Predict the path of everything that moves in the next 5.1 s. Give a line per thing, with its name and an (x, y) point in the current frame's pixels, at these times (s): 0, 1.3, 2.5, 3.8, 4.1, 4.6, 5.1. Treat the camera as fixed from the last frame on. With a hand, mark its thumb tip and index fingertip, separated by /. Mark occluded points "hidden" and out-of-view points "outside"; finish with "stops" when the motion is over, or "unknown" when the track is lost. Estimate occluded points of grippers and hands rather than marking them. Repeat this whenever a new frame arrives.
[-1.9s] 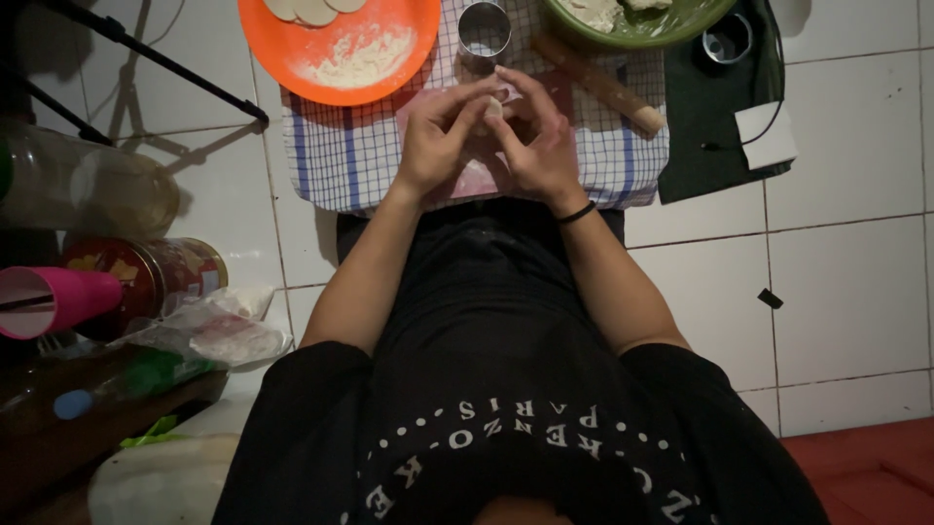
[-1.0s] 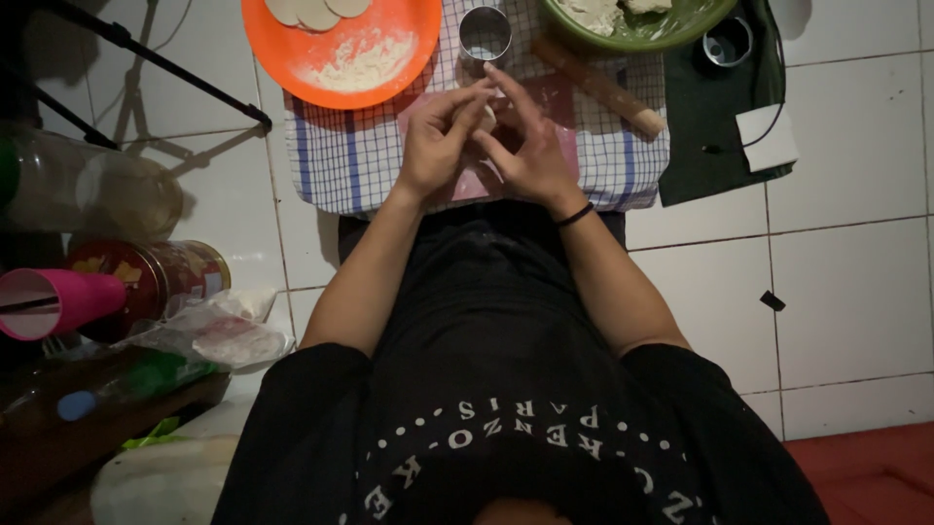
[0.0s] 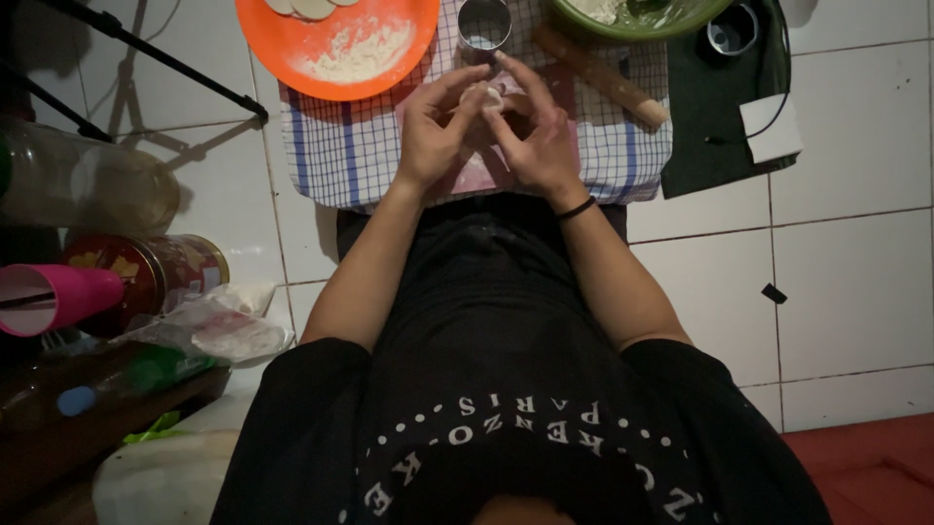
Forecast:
right hand: (487, 115)/(505, 53) (486, 118)/(512, 49) (488, 113)/(509, 55) (490, 106)/(506, 57) (494, 107)/(506, 66) (485, 117)/(501, 57) (486, 113)/(497, 91)

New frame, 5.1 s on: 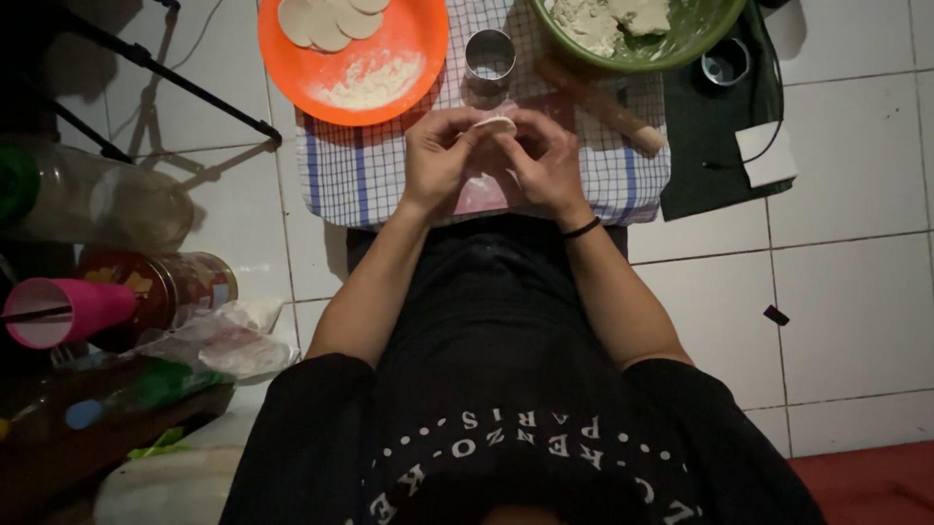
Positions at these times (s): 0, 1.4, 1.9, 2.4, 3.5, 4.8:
left hand: (491, 123)/(486, 112) (478, 120)/(482, 85) (499, 137)/(499, 117) (490, 131)/(485, 102) (474, 144)/(483, 130) (481, 118)/(481, 109)
right hand: (490, 138)/(501, 119) (513, 125)/(517, 103) (523, 125)/(519, 102) (497, 133)/(500, 110) (505, 138)/(504, 136) (498, 134)/(503, 107)

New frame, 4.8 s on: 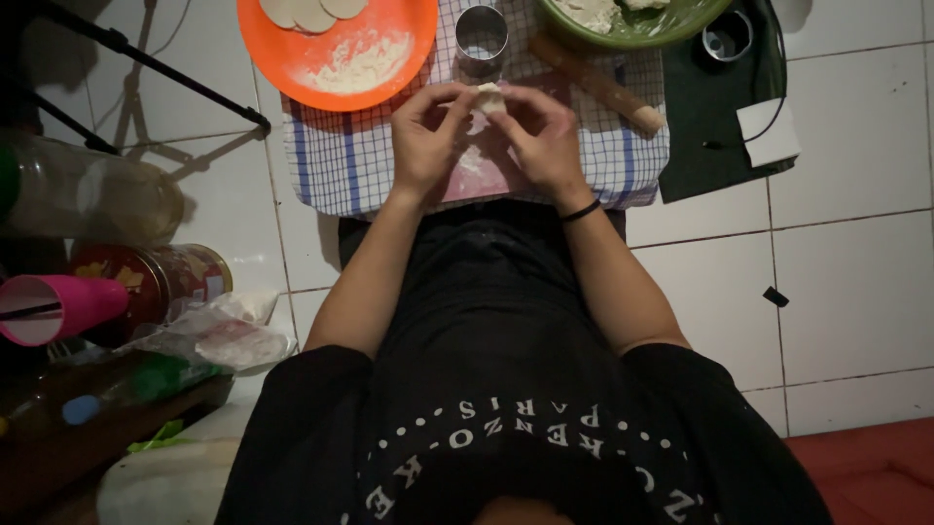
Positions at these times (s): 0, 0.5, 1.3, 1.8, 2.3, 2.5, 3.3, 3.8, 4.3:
small piece of white dough: (487, 99) (492, 106) (497, 114) (494, 115) (493, 110) (497, 99) (491, 98) (487, 108) (493, 120)
left hand: (473, 101)/(473, 92) (486, 113)/(486, 99) (490, 111)/(488, 103) (485, 116)/(485, 103) (486, 110)/(486, 100) (490, 123)/(484, 85) (483, 116)/(478, 87) (483, 117)/(474, 86) (492, 123)/(491, 109)
right hand: (492, 119)/(496, 90) (490, 120)/(492, 108) (487, 126)/(488, 105) (492, 130)/(493, 107) (486, 124)/(501, 74) (497, 114)/(521, 74) (482, 128)/(485, 84) (487, 127)/(491, 91) (491, 130)/(487, 113)

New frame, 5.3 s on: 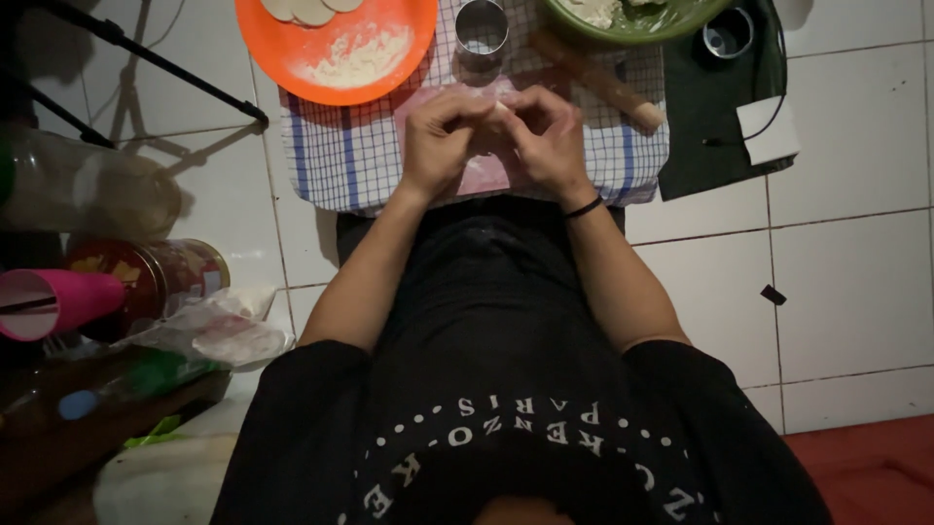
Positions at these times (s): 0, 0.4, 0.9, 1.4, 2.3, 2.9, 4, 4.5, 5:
small piece of white dough: (499, 108) (495, 98) (507, 100) (521, 92) (514, 106) (497, 109) (481, 91) (484, 97) (488, 104)
left hand: (478, 125)/(494, 110) (488, 114)/(490, 94) (486, 111)/(489, 101) (481, 106)/(485, 99) (481, 106)/(485, 99) (502, 128)/(497, 92) (478, 96)/(478, 84) (480, 104)/(475, 84) (478, 105)/(478, 88)
right hand: (500, 117)/(504, 110) (494, 114)/(497, 89) (497, 115)/(508, 93) (514, 102)/(513, 74) (496, 114)/(495, 97) (493, 130)/(490, 88) (483, 126)/(500, 61) (474, 140)/(489, 72) (484, 133)/(491, 74)

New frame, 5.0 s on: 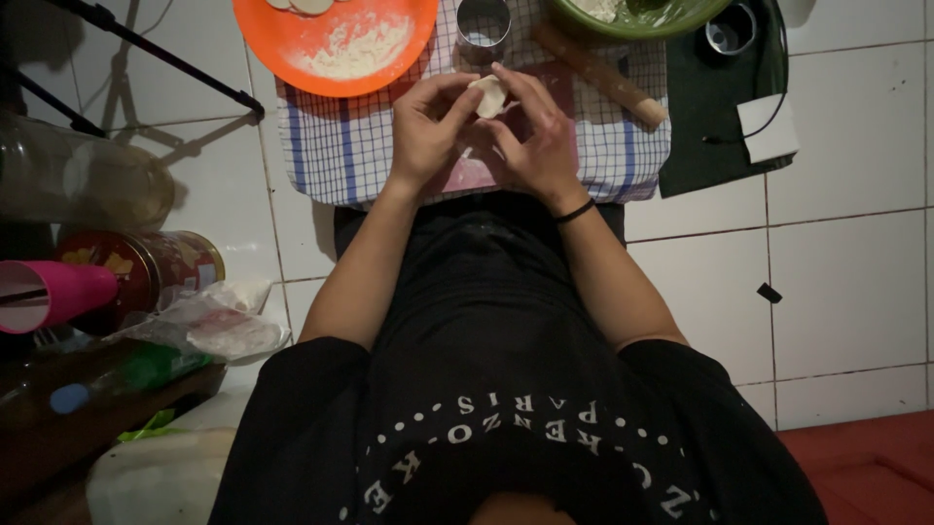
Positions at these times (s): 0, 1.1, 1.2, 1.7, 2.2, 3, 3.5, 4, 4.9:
left hand: (479, 96)/(479, 80) (494, 111)/(485, 85) (492, 111)/(485, 91) (492, 115)/(490, 108) (481, 99)/(482, 80) (488, 110)/(484, 79) (488, 106)/(495, 93) (481, 97)/(479, 82) (484, 103)/(481, 82)
right hand: (484, 126)/(492, 65) (500, 110)/(498, 86) (498, 108)/(495, 96) (502, 112)/(499, 109) (493, 109)/(499, 69) (497, 110)/(500, 86) (503, 116)/(498, 113) (494, 109)/(497, 95) (489, 120)/(492, 76)

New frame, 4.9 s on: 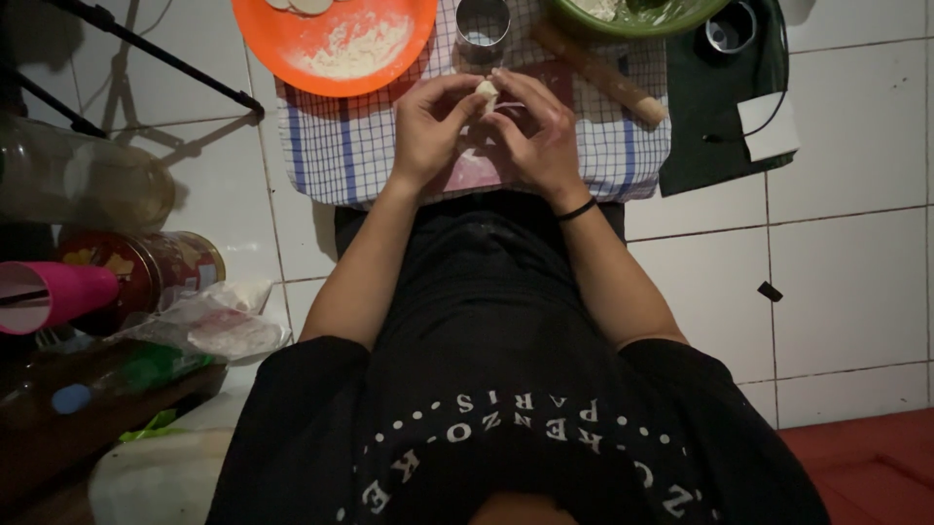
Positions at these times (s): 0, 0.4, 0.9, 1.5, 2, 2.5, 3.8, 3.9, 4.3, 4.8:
small piece of white dough: (486, 92) (482, 90) (490, 100) (488, 90) (492, 100) (494, 105) (492, 104) (492, 108) (491, 96) (490, 115)
left hand: (484, 102)/(481, 81) (485, 104)/(480, 72) (487, 111)/(487, 96) (489, 104)/(487, 75) (491, 110)/(489, 90) (494, 117)/(493, 107) (489, 116)/(492, 92) (492, 122)/(494, 100) (489, 111)/(494, 86) (498, 133)/(498, 107)
right hand: (489, 119)/(492, 74) (491, 117)/(488, 83) (495, 115)/(494, 105) (507, 102)/(494, 75) (501, 115)/(495, 86) (502, 110)/(497, 108) (495, 117)/(498, 101) (498, 119)/(500, 107) (503, 106)/(500, 88) (498, 127)/(489, 73)

